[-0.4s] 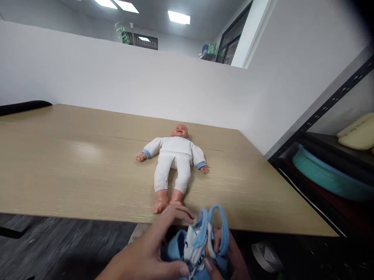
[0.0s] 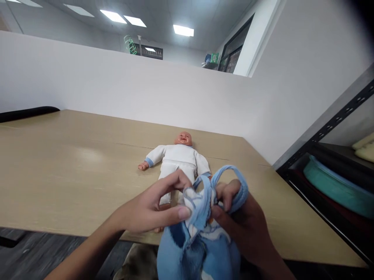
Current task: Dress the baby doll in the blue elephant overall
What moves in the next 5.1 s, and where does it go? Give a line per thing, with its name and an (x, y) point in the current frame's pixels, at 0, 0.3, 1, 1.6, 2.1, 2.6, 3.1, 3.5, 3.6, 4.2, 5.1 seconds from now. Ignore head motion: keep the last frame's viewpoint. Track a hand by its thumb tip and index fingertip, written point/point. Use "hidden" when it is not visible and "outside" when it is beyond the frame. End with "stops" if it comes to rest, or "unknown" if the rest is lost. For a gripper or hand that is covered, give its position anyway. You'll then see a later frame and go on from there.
blue elephant overall: (199, 245) (186, 188) (181, 161) (186, 156) (185, 161) (181, 159) (179, 162) (179, 162) (179, 167) (174, 202) (176, 183)
left hand: (189, 212)/(190, 195) (195, 149)/(197, 138) (183, 120)/(185, 116) (185, 138)/(188, 137) (178, 150)/(179, 143) (173, 156)/(175, 154) (167, 159)/(171, 155) (158, 166)/(157, 161) (162, 173)/(155, 174) (171, 206)/(168, 200) (168, 182)/(168, 172)
right hand: (212, 206)/(227, 213) (201, 157)/(213, 152) (193, 153)/(190, 140) (193, 139)/(187, 131) (193, 161)/(187, 158) (189, 169)/(181, 163) (193, 178)/(182, 171) (189, 161)/(177, 160) (188, 174)/(174, 173) (181, 201)/(184, 198) (181, 179)/(187, 181)

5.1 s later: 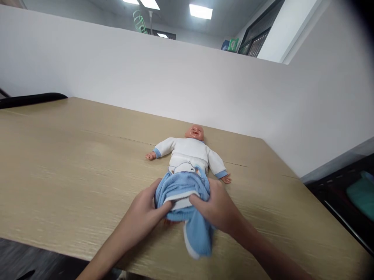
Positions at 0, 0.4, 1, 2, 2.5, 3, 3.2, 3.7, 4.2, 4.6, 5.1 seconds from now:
blue elephant overall: (185, 199) (177, 221) (180, 206) (195, 205) (196, 202) (200, 202) (204, 200) (203, 201) (206, 193) (207, 195) (205, 192)
left hand: (175, 198)/(175, 182) (161, 227)/(165, 206) (165, 200)/(168, 191) (192, 190)/(193, 181) (198, 189)/(203, 172) (204, 187)/(204, 187) (201, 204)/(205, 198) (194, 205)/(203, 201) (203, 192)/(209, 191) (196, 201)/(206, 197) (207, 197)/(214, 192)
right hand: (191, 195)/(199, 199) (183, 220)/(185, 217) (183, 213)/(178, 195) (208, 197)/(200, 183) (210, 198)/(202, 191) (215, 224)/(203, 208) (220, 193)/(210, 192) (218, 215)/(201, 202) unknown

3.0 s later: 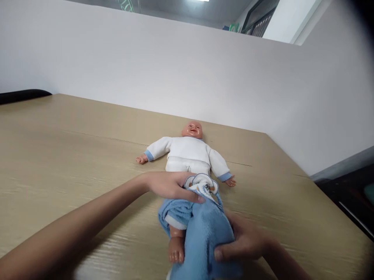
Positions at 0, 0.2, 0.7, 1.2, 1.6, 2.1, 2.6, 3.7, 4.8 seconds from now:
blue elephant overall: (200, 222) (205, 219) (204, 220) (207, 211) (209, 213) (206, 206) (209, 218) (206, 243) (202, 217)
left hand: (205, 205)/(205, 202) (201, 232)/(206, 218) (192, 231)/(203, 221) (203, 211)/(211, 206) (195, 223)/(207, 214) (208, 218)/(218, 207) (206, 216)/(211, 197) (199, 241)/(211, 207) (192, 228)/(196, 202)
right hand: (220, 253)/(204, 226) (224, 209)/(212, 203) (223, 243)/(202, 218) unknown

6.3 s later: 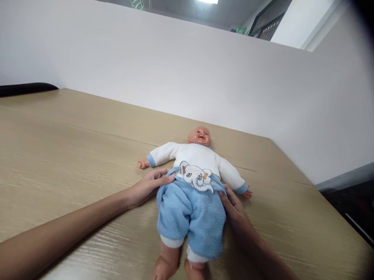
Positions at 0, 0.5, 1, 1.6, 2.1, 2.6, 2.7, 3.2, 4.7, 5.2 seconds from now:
blue elephant overall: (192, 205) (192, 205) (195, 205) (190, 194) (191, 193) (189, 192) (190, 192) (191, 193) (194, 198) (190, 194)
left hand: (176, 176)/(181, 176) (172, 186)/(173, 184) (174, 182)/(181, 177) (184, 161)/(185, 158) (179, 163)/(178, 169) (167, 179)/(175, 171) (169, 172)/(177, 169) (173, 165)/(176, 165) (174, 164)/(181, 164) (176, 161)/(182, 161)
right hand: (218, 190)/(211, 187) (217, 193)/(214, 197) (220, 190)/(212, 181) (211, 176)/(209, 172) (222, 171)/(211, 174) (217, 189)/(212, 178) (222, 180)/(214, 173) (224, 182)/(216, 174) unknown

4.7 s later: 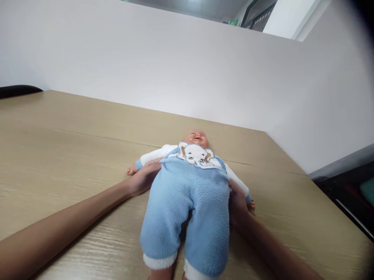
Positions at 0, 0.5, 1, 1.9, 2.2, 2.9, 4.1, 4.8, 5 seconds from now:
baby doll in white clothes: (192, 175) (189, 173) (189, 173) (185, 174) (185, 174) (187, 176) (182, 174) stops
blue elephant overall: (189, 198) (186, 194) (184, 194) (182, 195) (180, 192) (177, 191) (178, 195) stops
left hand: (167, 165)/(175, 164) (169, 162)/(177, 161) (162, 160)/(166, 165) (167, 155)/(170, 159) (159, 148)/(160, 152) (161, 155)/(160, 158) (152, 143)/(154, 151) (158, 146)/(158, 150) unknown

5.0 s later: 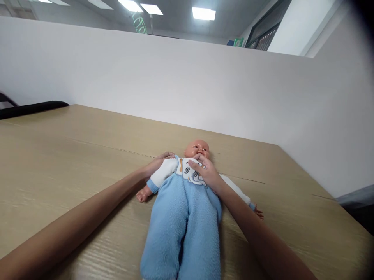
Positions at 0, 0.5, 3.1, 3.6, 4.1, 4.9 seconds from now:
right hand: (188, 160)/(193, 164) (193, 161)/(196, 164) (218, 166)/(217, 174) (216, 163)/(210, 174) (218, 175)/(215, 173) (248, 192)/(247, 184)

